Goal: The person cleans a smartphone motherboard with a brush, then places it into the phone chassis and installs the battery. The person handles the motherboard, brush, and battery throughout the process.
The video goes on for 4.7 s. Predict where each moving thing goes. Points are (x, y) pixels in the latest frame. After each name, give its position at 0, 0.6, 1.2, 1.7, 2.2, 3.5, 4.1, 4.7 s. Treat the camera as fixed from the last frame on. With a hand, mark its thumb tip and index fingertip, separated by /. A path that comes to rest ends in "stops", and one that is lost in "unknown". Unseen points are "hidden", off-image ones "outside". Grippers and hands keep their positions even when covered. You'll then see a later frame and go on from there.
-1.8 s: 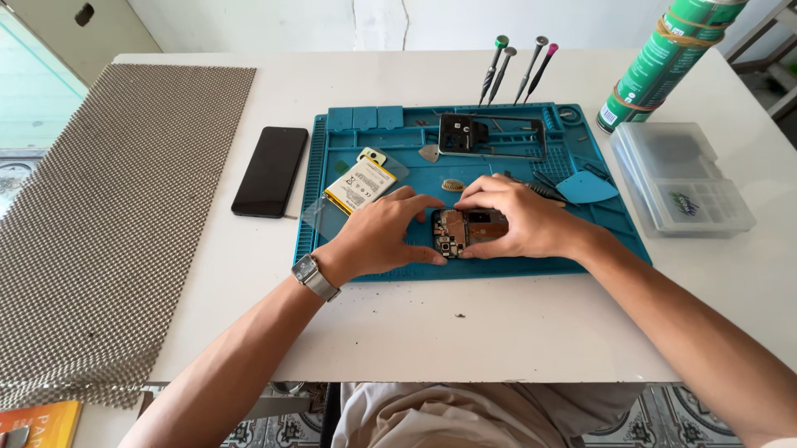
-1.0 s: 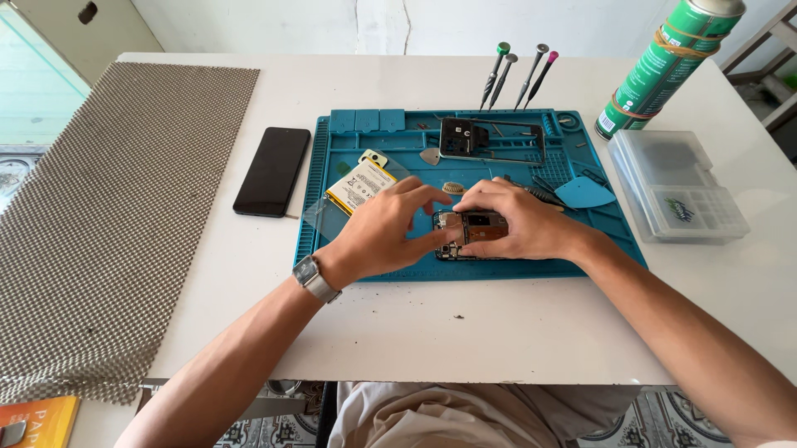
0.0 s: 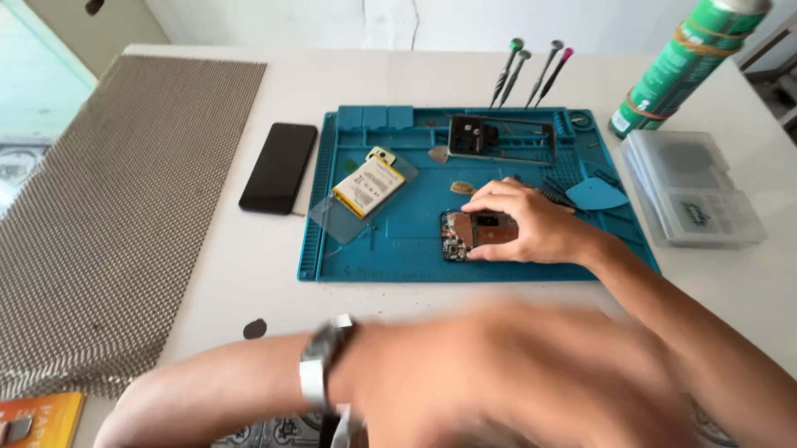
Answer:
open smartphone chassis: (491, 235) (494, 231) (492, 228) (488, 212) (487, 211) (485, 212) (498, 196) (499, 198)
motherboard with copper shield: (457, 235) (459, 230) (458, 227) (454, 211) (453, 210) (452, 211) (467, 192) (466, 193)
left hand: outside/(560, 427) (447, 268)/(455, 198) (442, 257)/(446, 200) (442, 243)/(451, 182) (443, 247)/(451, 182) (438, 224)/(451, 174) (444, 202)/(455, 170) (445, 202)/(455, 169)
right hand: (476, 258)/(464, 210) (477, 261)/(470, 209) (488, 262)/(480, 204) (481, 247)/(467, 189) (473, 238)/(465, 183) (466, 240)/(458, 186) (474, 220)/(486, 169) (474, 226)/(478, 169)

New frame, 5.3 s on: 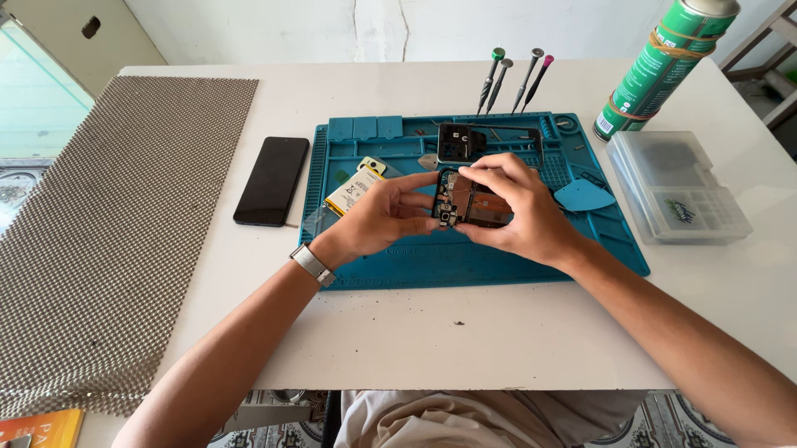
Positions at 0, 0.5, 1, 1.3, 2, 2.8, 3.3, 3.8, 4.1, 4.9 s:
motherboard with copper shield: (453, 198) (455, 199) (453, 201) (452, 201) (451, 204) (451, 203) (478, 173) (506, 154) (501, 158) (485, 194)
left hand: (434, 225)/(444, 173) (435, 220)/(444, 173) (435, 214)/(444, 179) (437, 213)/(442, 183) (436, 216)/(442, 186) (437, 212)/(441, 185) (435, 217)/(438, 184) (429, 209)/(438, 185) stops
right hand: (461, 234)/(459, 176) (463, 236)/(457, 175) (462, 237)/(459, 179) (458, 238)/(457, 178) (462, 221)/(471, 180) (458, 238)/(460, 177) (493, 172)/(502, 166) (524, 150)/(533, 149) (516, 154)/(526, 151) (492, 178)/(499, 179)

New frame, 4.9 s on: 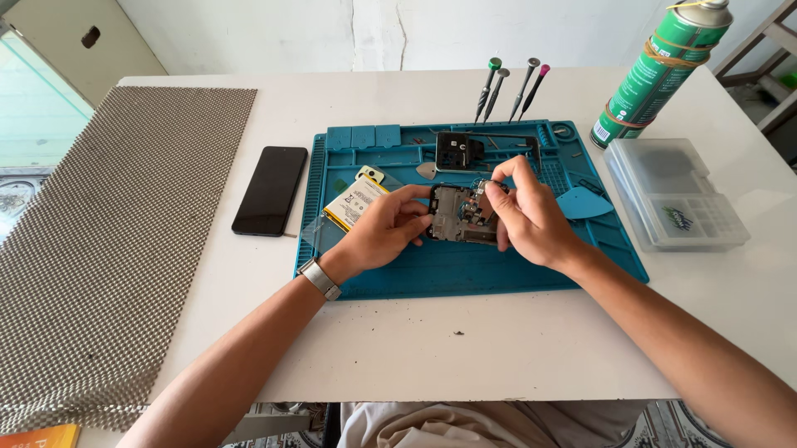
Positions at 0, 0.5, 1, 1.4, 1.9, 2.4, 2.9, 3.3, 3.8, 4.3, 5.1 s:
motherboard with copper shield: (483, 204) (462, 212) (452, 218) stops
left hand: (428, 220)/(436, 197) (429, 217)/(438, 190) (432, 217)/(443, 192) (431, 206)/(442, 193) (442, 226)/(443, 204) (441, 226)/(441, 208) (444, 231)/(438, 206) (445, 229)/(438, 208) (443, 229)/(435, 217) (435, 217)/(443, 209) (429, 233)/(449, 207)
right hand: (490, 188)/(497, 189) (471, 204)/(470, 199) (464, 213)/(462, 204) (464, 215)/(460, 199) (462, 246)/(452, 200) (464, 242)/(460, 187) (461, 234)/(457, 192) (465, 236)/(461, 196) (455, 260)/(450, 192) (457, 249)/(440, 207) (460, 246)/(449, 196)

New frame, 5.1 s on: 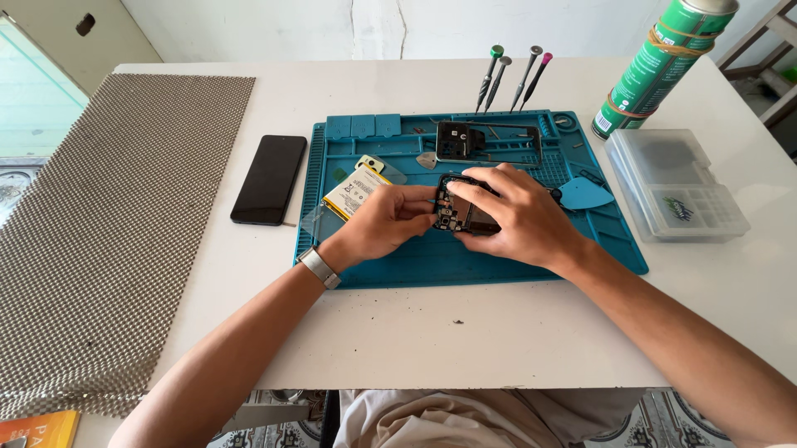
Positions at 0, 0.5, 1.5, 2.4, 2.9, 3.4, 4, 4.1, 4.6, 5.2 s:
left hand: (430, 221)/(450, 195) (436, 221)/(451, 191) (442, 224)/(452, 199) (441, 226)/(450, 200) (440, 226)/(451, 206) (439, 228)/(450, 207) (444, 233)/(449, 195) (443, 231)/(445, 191) (441, 225)/(440, 187) (450, 237)/(449, 169)
right hand: (460, 234)/(451, 184) (457, 237)/(445, 180) (464, 232)/(462, 168) (460, 227)/(470, 163) (462, 230)/(467, 166) (459, 228)/(465, 167) (464, 237)/(460, 175) (465, 240)/(460, 176) (463, 239)/(471, 182) (455, 216)/(472, 187)

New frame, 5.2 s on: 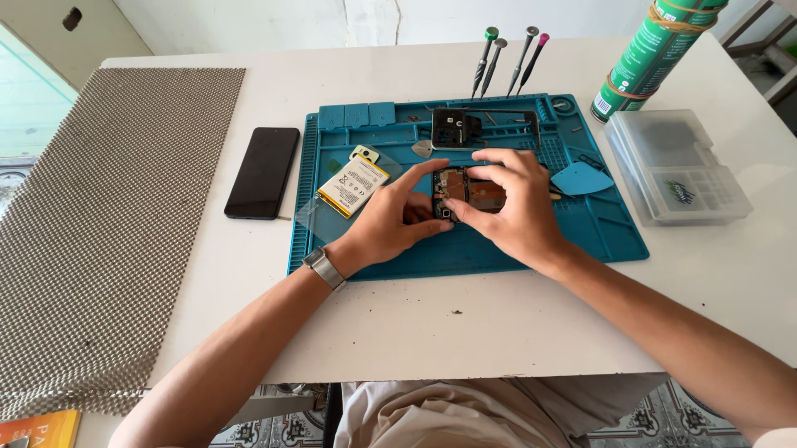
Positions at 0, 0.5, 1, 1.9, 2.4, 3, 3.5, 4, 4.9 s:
open smartphone chassis: (482, 194) (479, 198) (478, 191) (469, 201) (462, 206) (459, 212) stops
motherboard with copper shield: (450, 194) (448, 199) (445, 192) (435, 204) (427, 208) (427, 213) stops
left hand: (447, 229)/(444, 159) (446, 235)/(443, 169) (444, 223)/(434, 161) (429, 237)/(438, 194) (416, 242)/(430, 217) (412, 249)/(424, 187) (411, 247)/(424, 183) (410, 249)/(422, 191) (429, 249)/(433, 219)
right hand: (452, 207)/(469, 177) (460, 196)/(469, 181) (473, 210)/(468, 184) (468, 234)/(460, 201) (461, 240)/(448, 228) (457, 244)/(451, 230) (448, 235)/(451, 229) (445, 232)/(448, 225) (452, 253)/(444, 218)

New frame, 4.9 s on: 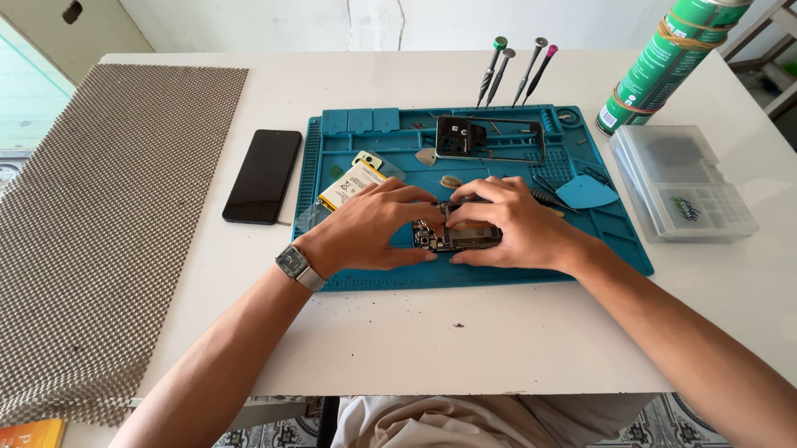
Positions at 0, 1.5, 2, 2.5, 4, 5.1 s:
left hand: (433, 261)/(439, 230) (432, 262)/(434, 200) (432, 263)/(439, 222) (433, 260)/(436, 230) (425, 257)/(429, 240) (413, 260)/(429, 192)
right hand: (457, 266)/(450, 230) (461, 260)/(451, 244) (459, 258)/(448, 247) (456, 255)/(445, 249) (455, 254)/(438, 247) (452, 254)/(439, 201)

